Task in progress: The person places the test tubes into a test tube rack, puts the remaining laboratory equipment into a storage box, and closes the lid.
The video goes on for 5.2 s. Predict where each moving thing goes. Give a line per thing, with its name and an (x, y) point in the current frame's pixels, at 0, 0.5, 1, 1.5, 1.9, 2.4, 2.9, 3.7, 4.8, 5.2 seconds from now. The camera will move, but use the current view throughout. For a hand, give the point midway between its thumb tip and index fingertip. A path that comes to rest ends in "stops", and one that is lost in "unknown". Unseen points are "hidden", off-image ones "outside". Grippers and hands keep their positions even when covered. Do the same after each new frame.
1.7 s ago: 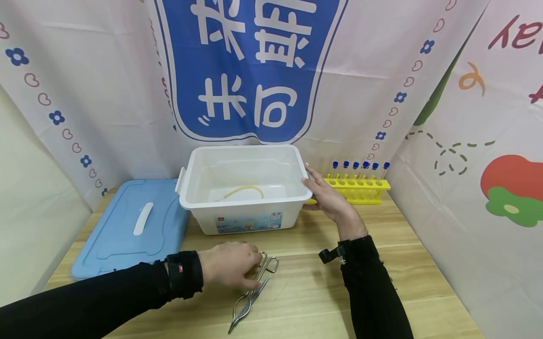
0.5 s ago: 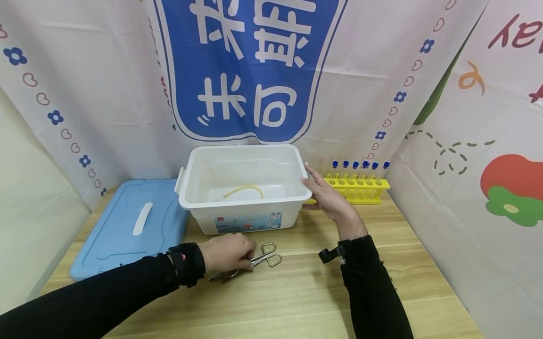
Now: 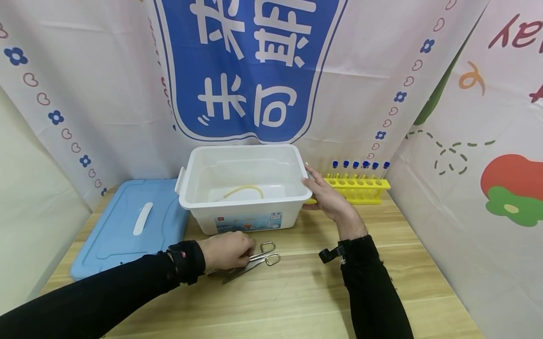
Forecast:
metal crucible tongs: (248, 260) (249, 255) (250, 254) (256, 248) (262, 238) (266, 223) (267, 200) (257, 166) (253, 164) (256, 169)
left hand: (240, 257) (244, 256) (245, 254) (250, 245) (253, 237) (260, 223) (259, 204) (247, 169) stops

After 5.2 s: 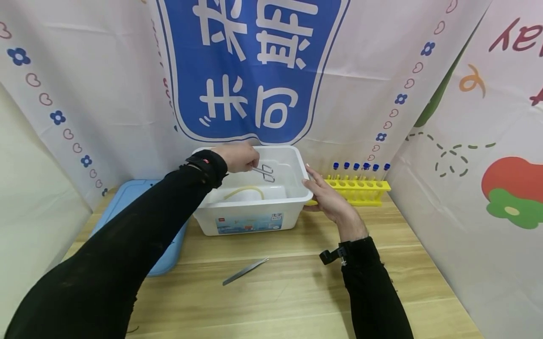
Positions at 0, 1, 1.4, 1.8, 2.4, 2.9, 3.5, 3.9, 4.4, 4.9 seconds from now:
metal crucible tongs: (257, 169) (255, 183) (252, 183) (245, 186) (238, 190) (239, 195) stops
left hand: (246, 169) (241, 176) (237, 174) (226, 177) (221, 181) (222, 178) (228, 175) (229, 174) (230, 181) (234, 199)

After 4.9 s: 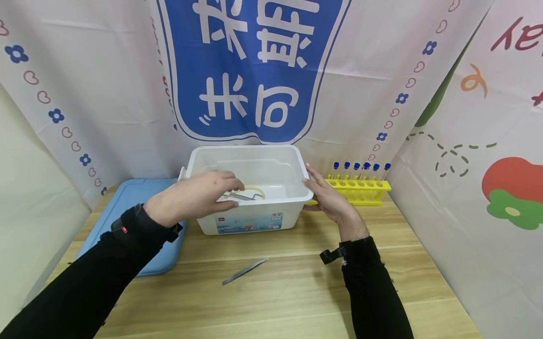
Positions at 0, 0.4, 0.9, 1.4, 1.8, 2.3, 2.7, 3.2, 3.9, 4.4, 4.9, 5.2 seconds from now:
metal tweezers: (244, 271) (244, 271) (244, 271) (244, 271) (244, 271) (249, 268) (249, 265) (250, 265) (253, 242) (254, 225) (252, 196) (237, 182)
left hand: (234, 199) (239, 213) (247, 239) (250, 256) (245, 265) (242, 269) (241, 266) (241, 265) (245, 244) (246, 228) (242, 200) (231, 185)

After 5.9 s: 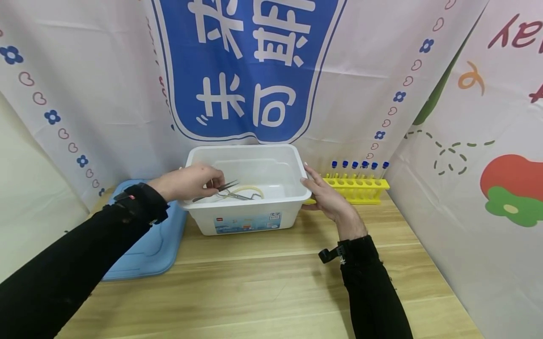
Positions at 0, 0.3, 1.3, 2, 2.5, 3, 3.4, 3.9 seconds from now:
left hand: (213, 191) (213, 196) (211, 211) (218, 204) (211, 184) (187, 166) (169, 171) (161, 187)

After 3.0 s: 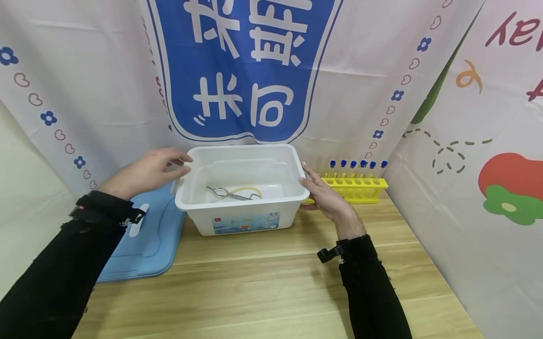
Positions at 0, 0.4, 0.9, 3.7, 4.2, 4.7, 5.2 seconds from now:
blue box lid with white handle: (137, 221) (137, 221) (137, 221) (130, 207) (124, 196) (118, 182) (131, 169)
left hand: (184, 167) (167, 172) (159, 188) (122, 204) unknown

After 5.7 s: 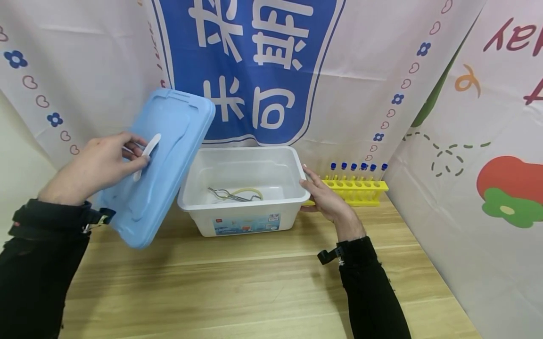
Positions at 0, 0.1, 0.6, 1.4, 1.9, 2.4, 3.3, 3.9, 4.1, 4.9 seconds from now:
blue box lid with white handle: (154, 163) (156, 161) (167, 153) (178, 136) (194, 134) (214, 141) (237, 166) (239, 176) stops
left hand: (138, 153) (142, 152) (150, 143) (169, 133) (182, 132) (200, 136) (231, 160) (236, 170) stops

